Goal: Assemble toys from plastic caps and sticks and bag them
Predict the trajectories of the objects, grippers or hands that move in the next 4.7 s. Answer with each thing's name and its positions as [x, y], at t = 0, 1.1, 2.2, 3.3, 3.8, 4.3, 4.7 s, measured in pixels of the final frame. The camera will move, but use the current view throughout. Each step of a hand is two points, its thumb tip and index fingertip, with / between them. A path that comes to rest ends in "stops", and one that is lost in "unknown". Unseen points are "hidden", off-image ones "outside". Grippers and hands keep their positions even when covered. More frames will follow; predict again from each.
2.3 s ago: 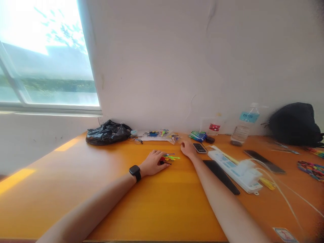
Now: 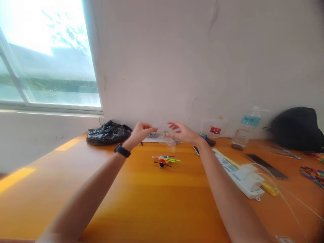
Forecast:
small clear plastic bag: [168, 139] [162, 154] [165, 133] [164, 135] [163, 140] [154, 129] [161, 135]
left hand: [159, 128]/[155, 134] [165, 140]/[163, 143] [161, 136]/[164, 118] [163, 139]/[168, 121] [165, 143]/[174, 126] [172, 148]/[180, 126] [155, 141]/[157, 124]
right hand: [168, 136]/[167, 125] [169, 134]/[164, 122] [170, 117]/[169, 127] [170, 125]/[169, 128] [172, 121]/[162, 131] [170, 137]/[162, 137] [164, 130]/[163, 132]

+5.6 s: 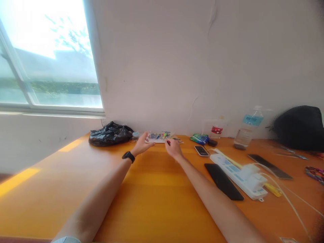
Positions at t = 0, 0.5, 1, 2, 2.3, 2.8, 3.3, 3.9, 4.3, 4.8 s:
small clear plastic bag: [154, 138] [170, 142] [172, 143] [170, 145] [170, 145] [169, 143] [171, 141] [168, 140] stops
bunch of colorful stick-and-cap toys: [167, 138] [185, 132] [179, 134] [176, 140] [174, 143] [170, 142] [171, 140] [166, 138] [167, 136] [167, 139]
left hand: [154, 143]/[152, 133] [171, 154]/[168, 136] [175, 154]/[172, 136] [175, 153]/[171, 137] [175, 152]/[172, 138] [174, 148]/[170, 136] [173, 150]/[169, 136] [172, 145]/[166, 133] stops
right hand: [165, 140]/[168, 146] [195, 117]/[194, 123] [187, 116]/[185, 124] [184, 117]/[182, 123] [184, 116]/[180, 124] [173, 126]/[174, 128] [173, 124]/[173, 127] [167, 129]/[166, 131] [173, 121]/[173, 123] [179, 112]/[172, 120]

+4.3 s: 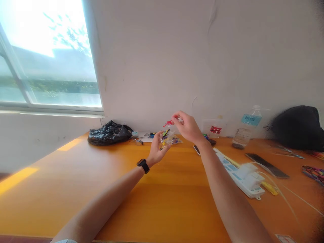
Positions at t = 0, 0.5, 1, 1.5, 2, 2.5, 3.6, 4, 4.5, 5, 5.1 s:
small clear plastic bag: [168, 136] [169, 137] [168, 139] [166, 141] [165, 149] [164, 153] [168, 162] [167, 163] [163, 153] stops
bunch of colorful stick-and-cap toys: [166, 135] [166, 138] [166, 139] [165, 141] [166, 142] [165, 152] [168, 165] [167, 165] [163, 154] stops
left hand: [171, 144]/[165, 132] [172, 145]/[166, 133] [171, 145]/[166, 133] [171, 145]/[166, 132] [174, 146]/[170, 137] [173, 143]/[170, 134] [168, 150]/[161, 149] [165, 151]/[166, 146] [163, 138]/[162, 135] [160, 139]/[159, 137] [160, 139]/[159, 138]
right hand: [172, 120]/[172, 122] [178, 111]/[171, 119] [169, 122]/[164, 127] [166, 130]/[164, 135] [168, 133]/[168, 135] [167, 135]/[170, 137] [173, 140]/[168, 134] [168, 150]/[169, 144] [168, 140]/[166, 136] [167, 138]/[167, 141] [167, 138]/[167, 142]

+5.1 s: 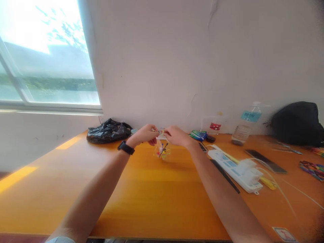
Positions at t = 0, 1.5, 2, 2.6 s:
right hand: [167, 135]/[166, 139] [167, 137]/[164, 134] [172, 143]/[166, 137] [171, 144]/[164, 136]

